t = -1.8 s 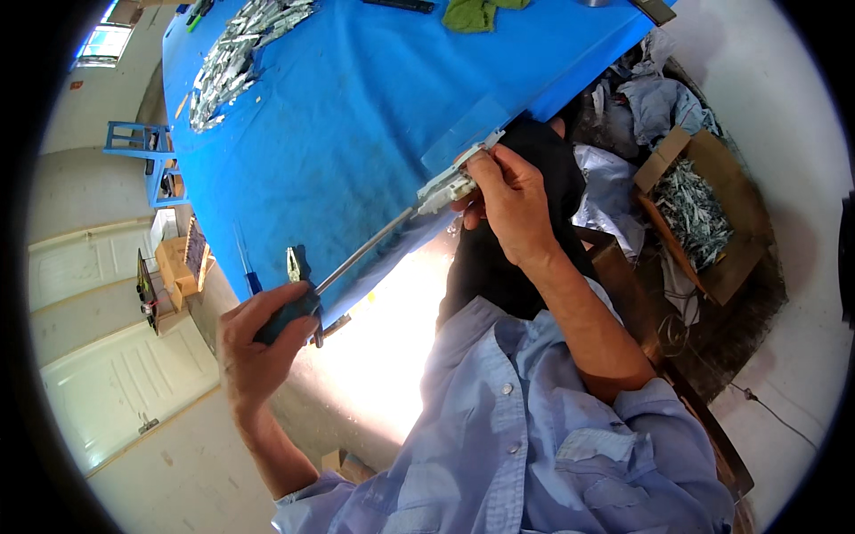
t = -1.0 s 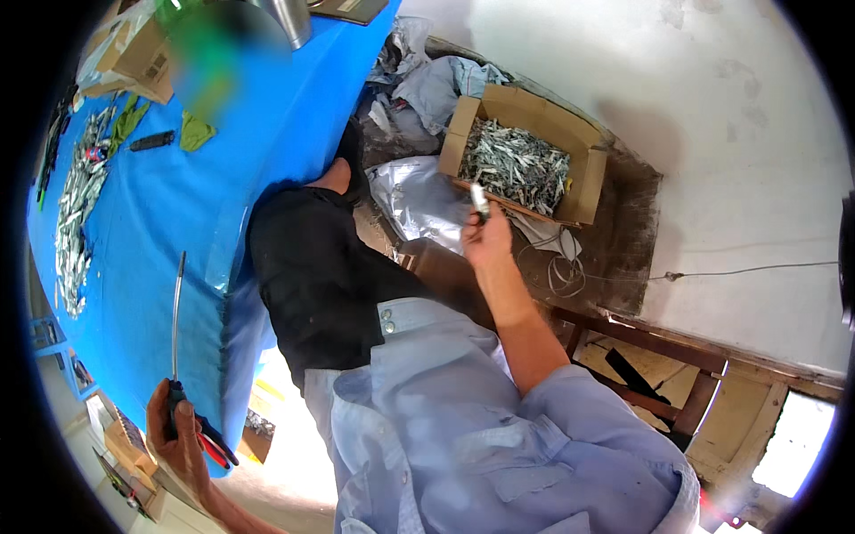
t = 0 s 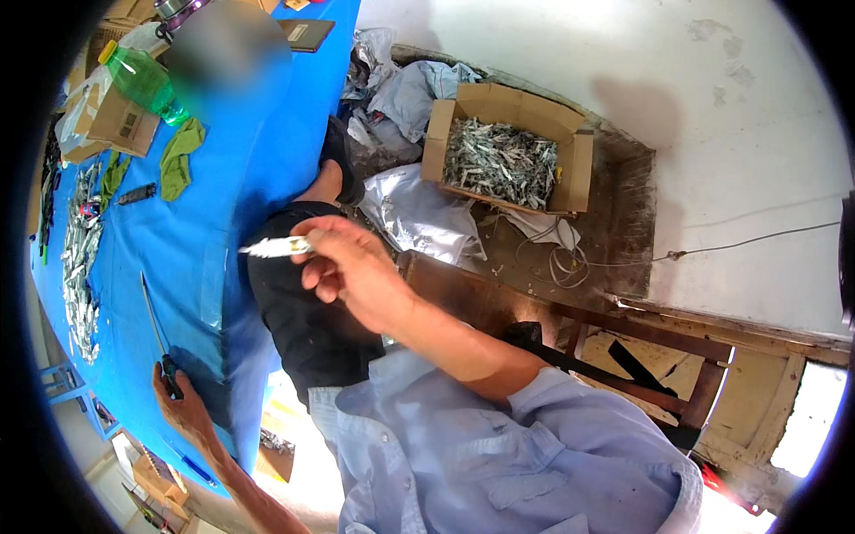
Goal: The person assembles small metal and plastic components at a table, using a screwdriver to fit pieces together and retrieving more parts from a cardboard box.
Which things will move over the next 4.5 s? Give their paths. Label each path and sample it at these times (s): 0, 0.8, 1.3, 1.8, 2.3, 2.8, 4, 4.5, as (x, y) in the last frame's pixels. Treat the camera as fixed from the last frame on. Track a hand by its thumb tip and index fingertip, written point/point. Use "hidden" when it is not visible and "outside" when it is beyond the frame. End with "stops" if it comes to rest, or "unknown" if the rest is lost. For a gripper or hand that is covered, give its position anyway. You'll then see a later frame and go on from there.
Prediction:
small metal cylinder: (302, 244) (253, 322) (253, 346) (252, 358) (257, 357) (257, 360) (258, 359) (260, 372)
white plastic insert: (270, 248) (229, 330) (242, 356) (242, 366) (247, 369) (244, 376) (253, 373) hidden
left hand: (174, 375)/(157, 363) (184, 377)/(160, 371) (244, 370)/(226, 355) (246, 377)/(233, 366) (251, 374)/(236, 367) (254, 385)/(238, 377) (263, 379)/(255, 369) (244, 390)/(235, 378)
right hand: (312, 232)/(297, 235) (254, 310)/(246, 323) (245, 326)/(242, 350) (248, 353)/(249, 366) (255, 353)/(248, 363) (259, 368)/(247, 361) (261, 380)/(245, 367) (266, 388)/(247, 371)

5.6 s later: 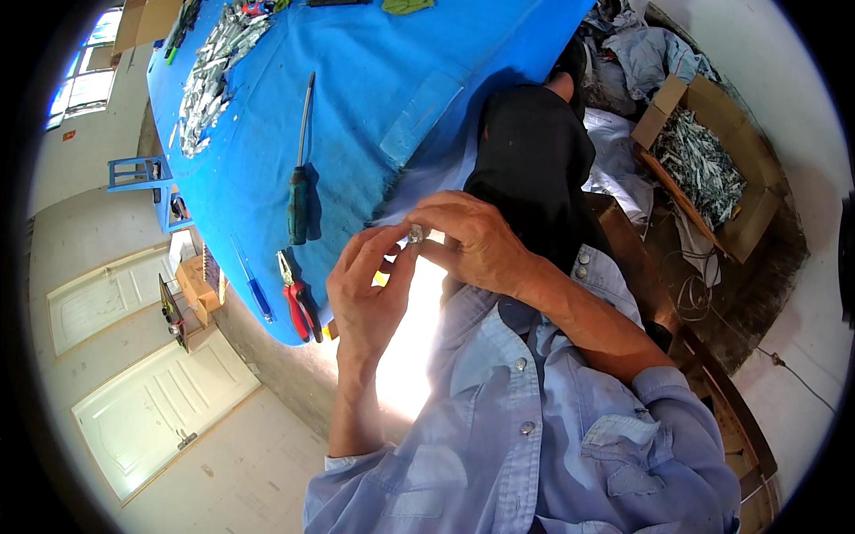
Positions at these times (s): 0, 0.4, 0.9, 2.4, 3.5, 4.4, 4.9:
left hand: (408, 248)/(404, 225) (410, 247)/(402, 231) (395, 243)/(394, 232) (392, 238)/(394, 239) (401, 243)/(402, 235) (398, 225)/(396, 226) (390, 237)/(397, 219)

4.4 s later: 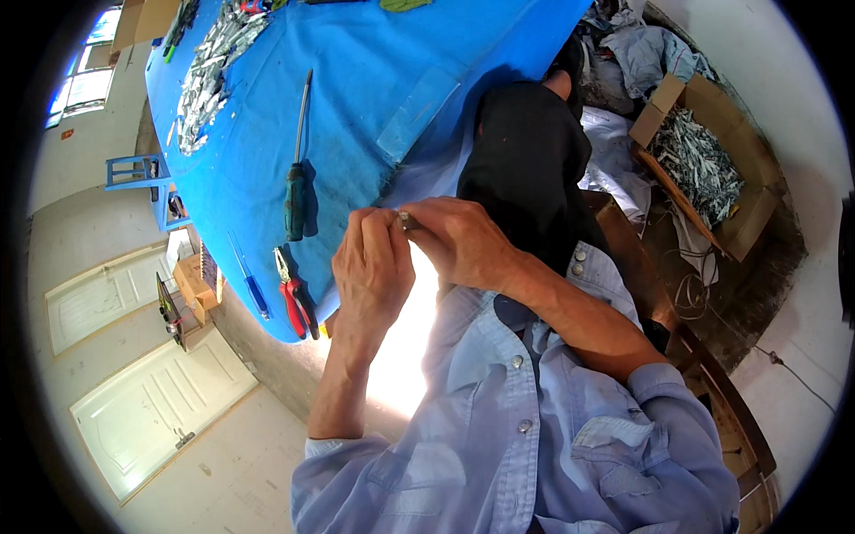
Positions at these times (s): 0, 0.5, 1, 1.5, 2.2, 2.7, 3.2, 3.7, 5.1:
small metal cylinder: (406, 220) (406, 219) (405, 225) (407, 223) (413, 211) (416, 210) (403, 214) (392, 217) (426, 210)
small white ring cap: hidden hidden hidden hidden (357, 207) (372, 218) (371, 196) (601, 204) (640, 237)
left hand: (395, 222)/(392, 222) (386, 234)/(393, 215) (385, 242)/(390, 233) (391, 237)/(391, 239) (348, 215)/(347, 217) (364, 221)/(368, 221) (371, 195)/(379, 194) (620, 178)/(627, 162) (408, 201)/(409, 189)
right hand: (414, 235)/(405, 218) (409, 237)/(404, 216) (410, 241)/(403, 219) (412, 234)/(406, 215) (410, 230)/(408, 208) (418, 225)/(406, 200) (407, 230)/(402, 208) (396, 232)/(391, 210) (424, 231)/(418, 201)

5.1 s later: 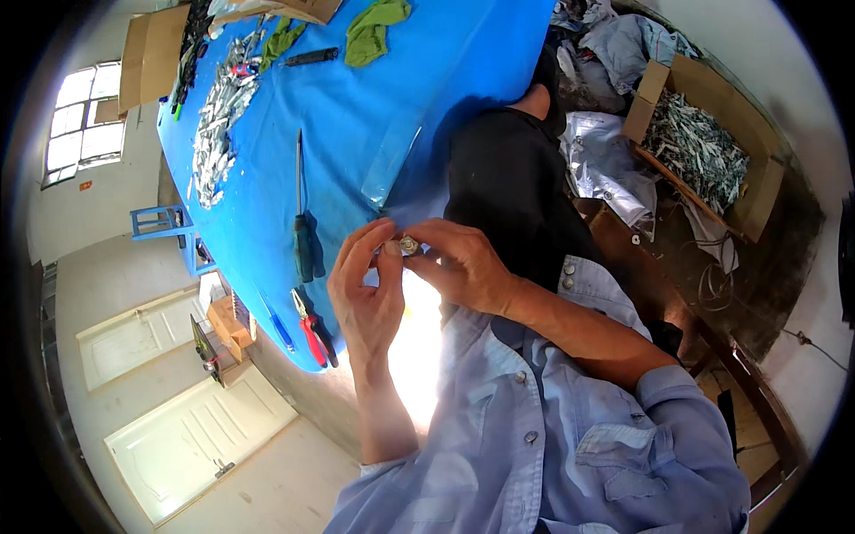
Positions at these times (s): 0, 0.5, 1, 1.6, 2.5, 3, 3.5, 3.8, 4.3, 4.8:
small metal cylinder: (409, 246) (411, 247) (414, 244) (408, 245) (416, 231) (422, 226) (421, 240) (414, 260) (402, 277) (403, 278)
white plastic insert: hidden hidden hidden hidden hidden (404, 256) (396, 256) (392, 269) (390, 282) (392, 281)
left hand: (390, 240)/(391, 229) (396, 253)/(402, 234) (405, 258)/(405, 242) (421, 276)/(383, 235) (413, 270)/(383, 233) (406, 270)/(396, 250) (387, 269)/(380, 253) (385, 279)/(378, 264) (394, 287)/(386, 274) (394, 292)/(389, 280)
right hand: (411, 264)/(402, 238) (413, 261)/(403, 236) (414, 261)/(403, 237) (409, 264)/(402, 238) (412, 250)/(402, 233) (415, 233)/(405, 223) (412, 253)/(407, 242) (412, 277)/(406, 256) (409, 287)/(411, 272) (410, 287)/(414, 273)

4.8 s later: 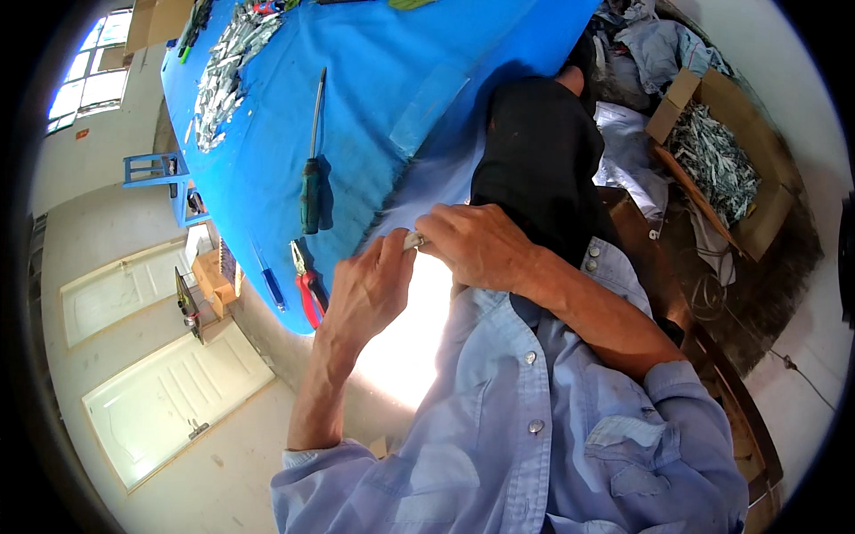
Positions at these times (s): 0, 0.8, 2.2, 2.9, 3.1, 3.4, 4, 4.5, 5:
left hand: (408, 254)/(404, 241) (407, 260)/(398, 260) (413, 254)/(406, 266) (427, 242)/(426, 261) (426, 247)/(423, 262) (411, 258)/(405, 264) (410, 258)/(418, 273) (427, 248)/(448, 259) (426, 249)/(438, 253)
right hand: (426, 251)/(433, 235) (423, 252)/(437, 243) (437, 246)/(438, 237) (438, 236)/(441, 227) (436, 239)/(441, 229) (433, 253)/(441, 239) (431, 248)/(442, 238) (433, 246)/(447, 233) (431, 240)/(438, 227)

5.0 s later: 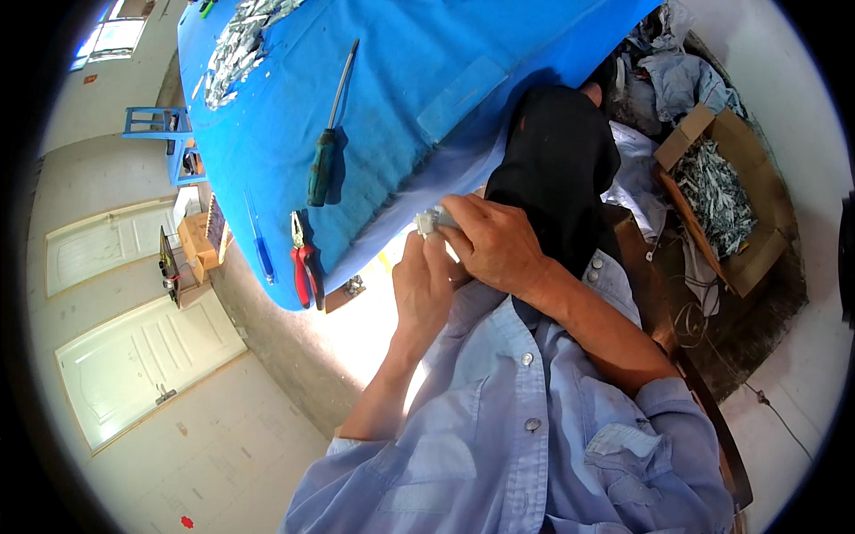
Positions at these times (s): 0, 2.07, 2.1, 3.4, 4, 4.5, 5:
small metal cylinder: (442, 216) (448, 224) (448, 223) (441, 236) (451, 221) (460, 205) (461, 182)
white plastic insert: (425, 223) (412, 236) (409, 236) (401, 229) (363, 224) (358, 222) (259, 161)
left hand: (435, 237)/(445, 244) (427, 241)/(427, 239) (425, 241)/(425, 240) (414, 231)/(408, 231) (383, 227)/(386, 223) (378, 222)/(377, 214) (277, 151)/(282, 141)
right hand: (443, 229)/(451, 217) (449, 239)/(437, 219) (450, 239)/(436, 219) (441, 246)/(433, 219) (446, 238)/(440, 218) (452, 220)/(444, 201) (466, 203)/(447, 168)

